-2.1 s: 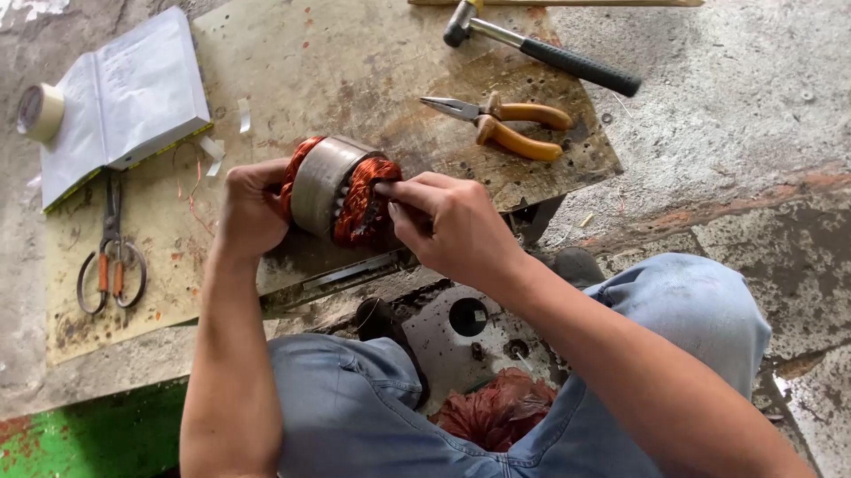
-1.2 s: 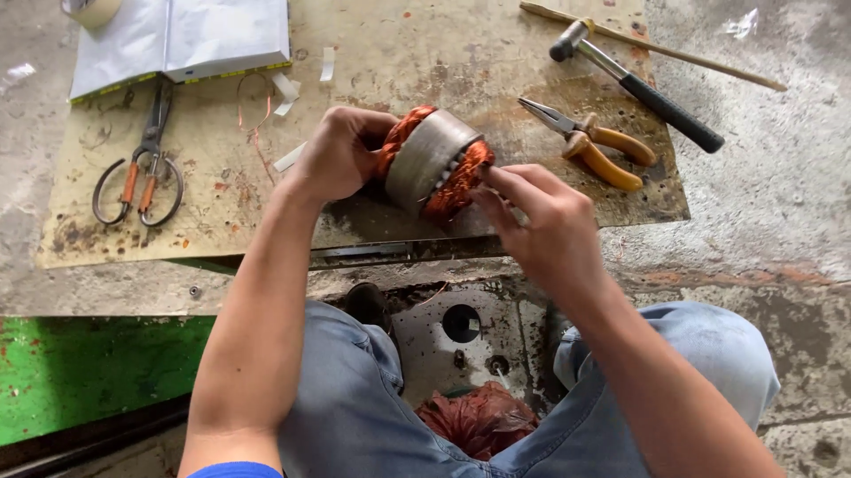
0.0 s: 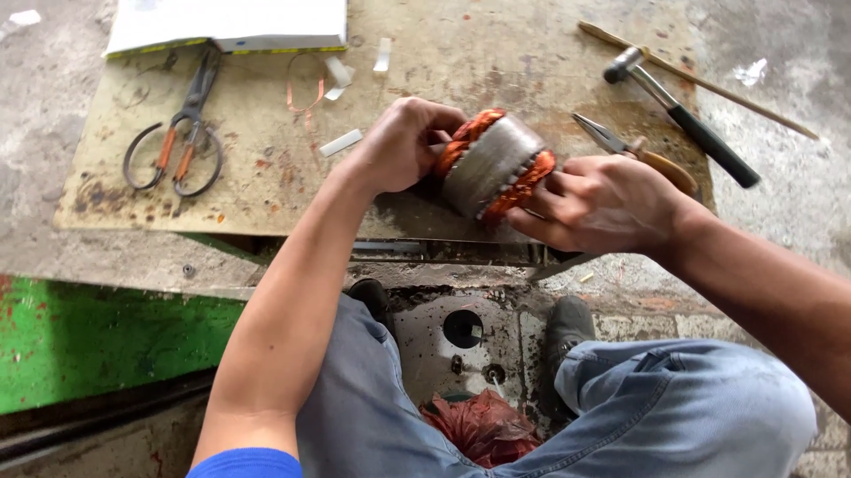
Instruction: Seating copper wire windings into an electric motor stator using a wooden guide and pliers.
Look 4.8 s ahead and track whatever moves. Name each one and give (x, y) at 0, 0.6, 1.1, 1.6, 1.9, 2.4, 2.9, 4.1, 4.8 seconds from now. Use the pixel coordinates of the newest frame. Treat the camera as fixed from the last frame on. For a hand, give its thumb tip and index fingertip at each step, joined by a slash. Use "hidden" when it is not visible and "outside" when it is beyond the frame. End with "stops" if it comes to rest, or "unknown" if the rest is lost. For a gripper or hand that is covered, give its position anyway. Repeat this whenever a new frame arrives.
steel motor stator with copper windings: (495, 167) (496, 164) (505, 166) (500, 167) (501, 167) (498, 167) (516, 166) (508, 169) (507, 168)
left hand: (459, 156)/(480, 156) (457, 161)/(471, 156) (476, 164)/(486, 157) (458, 158)/(452, 171) (457, 145)/(458, 159) (447, 153)/(424, 168) (486, 159)/(500, 147) (487, 157)/(475, 168) (489, 160)/(485, 158)
right hand: (536, 209)/(523, 210) (535, 195)/(544, 176) (534, 186)/(534, 177) (532, 188)/(536, 181) (529, 192)/(531, 188) (528, 194)/(531, 195) (533, 198)/(557, 178) (533, 189)/(551, 189) (530, 191)/(536, 177)

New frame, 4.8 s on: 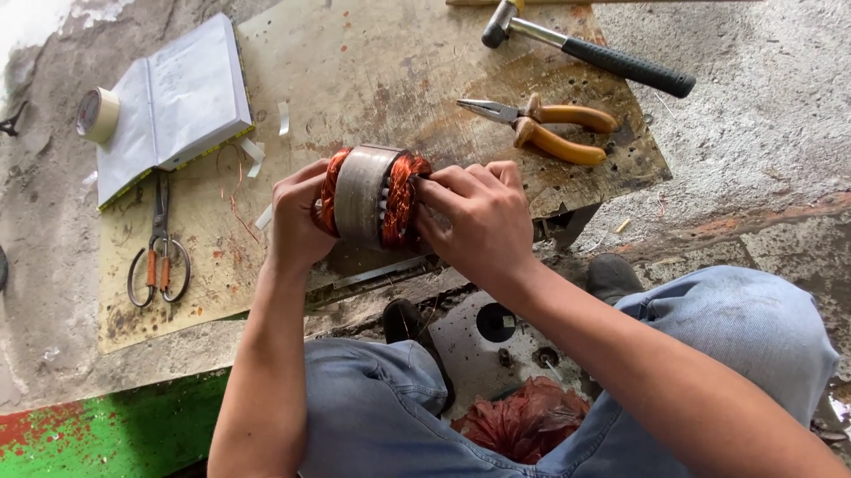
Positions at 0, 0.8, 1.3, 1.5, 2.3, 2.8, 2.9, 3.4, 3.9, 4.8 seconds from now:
long wooden guide stick: (565, 1) (565, 1) (565, 1) (565, 1) (565, 1) (582, 12) (588, 16) (553, 4) (687, 41) (607, 294)
small mallet with black grip: (584, 50) (584, 50) (584, 50) (584, 50) (560, 45) (535, 68) stops
left hand: (366, 190)/(363, 189) (351, 190)/(364, 187) (359, 183)/(367, 180) (363, 191)/(368, 184) (345, 171)/(374, 153) (293, 168)/(302, 140) (290, 194)/(314, 147) (373, 167)/(402, 145) (305, 184)/(365, 93) (346, 226)/(349, 213)
right hand: (416, 203)/(413, 189) (420, 197)/(423, 190) (419, 193)/(424, 189) (420, 196)/(423, 193) (558, 56)/(555, 32) (569, 21)/(570, 0) (574, 12)/outside outside outside/(661, 12) (496, 262)/(476, 209)

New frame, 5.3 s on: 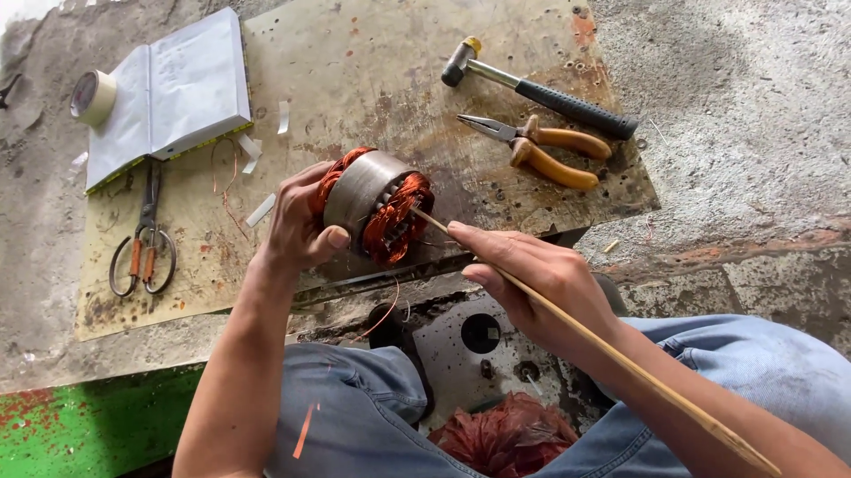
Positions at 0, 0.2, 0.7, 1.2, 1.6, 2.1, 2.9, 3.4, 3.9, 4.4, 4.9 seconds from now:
long wooden guide stick: (588, 335) (586, 332) (553, 359) (549, 366) (561, 348) (544, 348) (538, 357) (575, 340) (552, 357) (544, 358) (521, 363)
left hand: (338, 237)/(342, 216) (338, 235)/(335, 220) (329, 230)/(335, 222) (330, 228)/(329, 225) (329, 229)/(335, 227) (328, 230)/(341, 220) (325, 230)/(345, 218) (330, 228)/(329, 225) (332, 232)/(330, 230) (328, 232)/(329, 230) (331, 231)/(333, 223)
right hand: (471, 277)/(456, 229) (470, 282)/(454, 235) (451, 290)/(435, 252) (455, 296)/(438, 263) (451, 300)/(435, 268) (430, 284)/(414, 253) (431, 289)/(415, 260) (445, 273)/(428, 244) (447, 293)/(427, 260) (432, 284)/(414, 254) (425, 289)/(410, 261)

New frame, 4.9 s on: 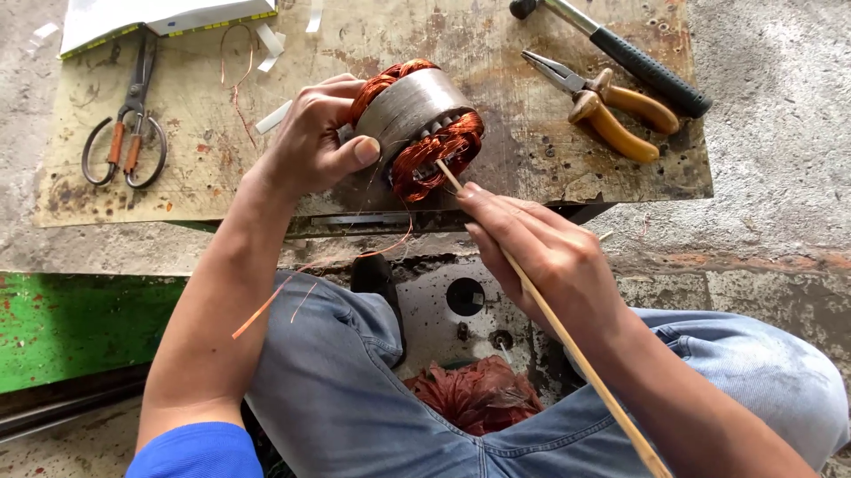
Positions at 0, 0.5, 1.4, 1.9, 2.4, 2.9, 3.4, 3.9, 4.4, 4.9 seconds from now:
long wooden guide stick: (558, 327) (585, 314) (578, 318) (565, 319) (569, 314) (589, 256) (551, 58) (521, 44) stops
right hand: (472, 232)/(463, 198) (487, 228)/(477, 190) (486, 231)/(472, 199) (475, 235)/(465, 200) (474, 227)/(467, 191) (585, 245)/(542, 241) (563, 61)/(577, 21) (449, 182)/(434, 178) (457, 174)/(441, 168) (441, 178)/(432, 173)

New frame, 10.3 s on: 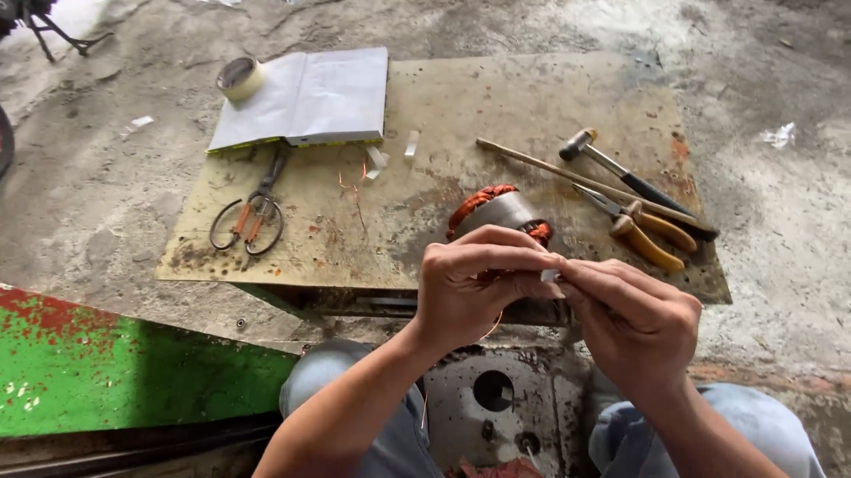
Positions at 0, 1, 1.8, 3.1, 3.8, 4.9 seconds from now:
white insulation paper strip: (551, 276) (574, 257) (602, 252) (524, 267) (525, 266) hidden
left hand: (554, 286)/(549, 263) (581, 273)/(575, 251) (521, 230)/(525, 187) (500, 197)/(475, 241) (501, 200)/(469, 243) (500, 198)/(508, 205)
right hand: (559, 284)/(558, 268) (574, 264)/(584, 254) (594, 270)/(600, 252) (521, 274)/(525, 268) (533, 268)/(553, 264) (517, 233)/(555, 182)

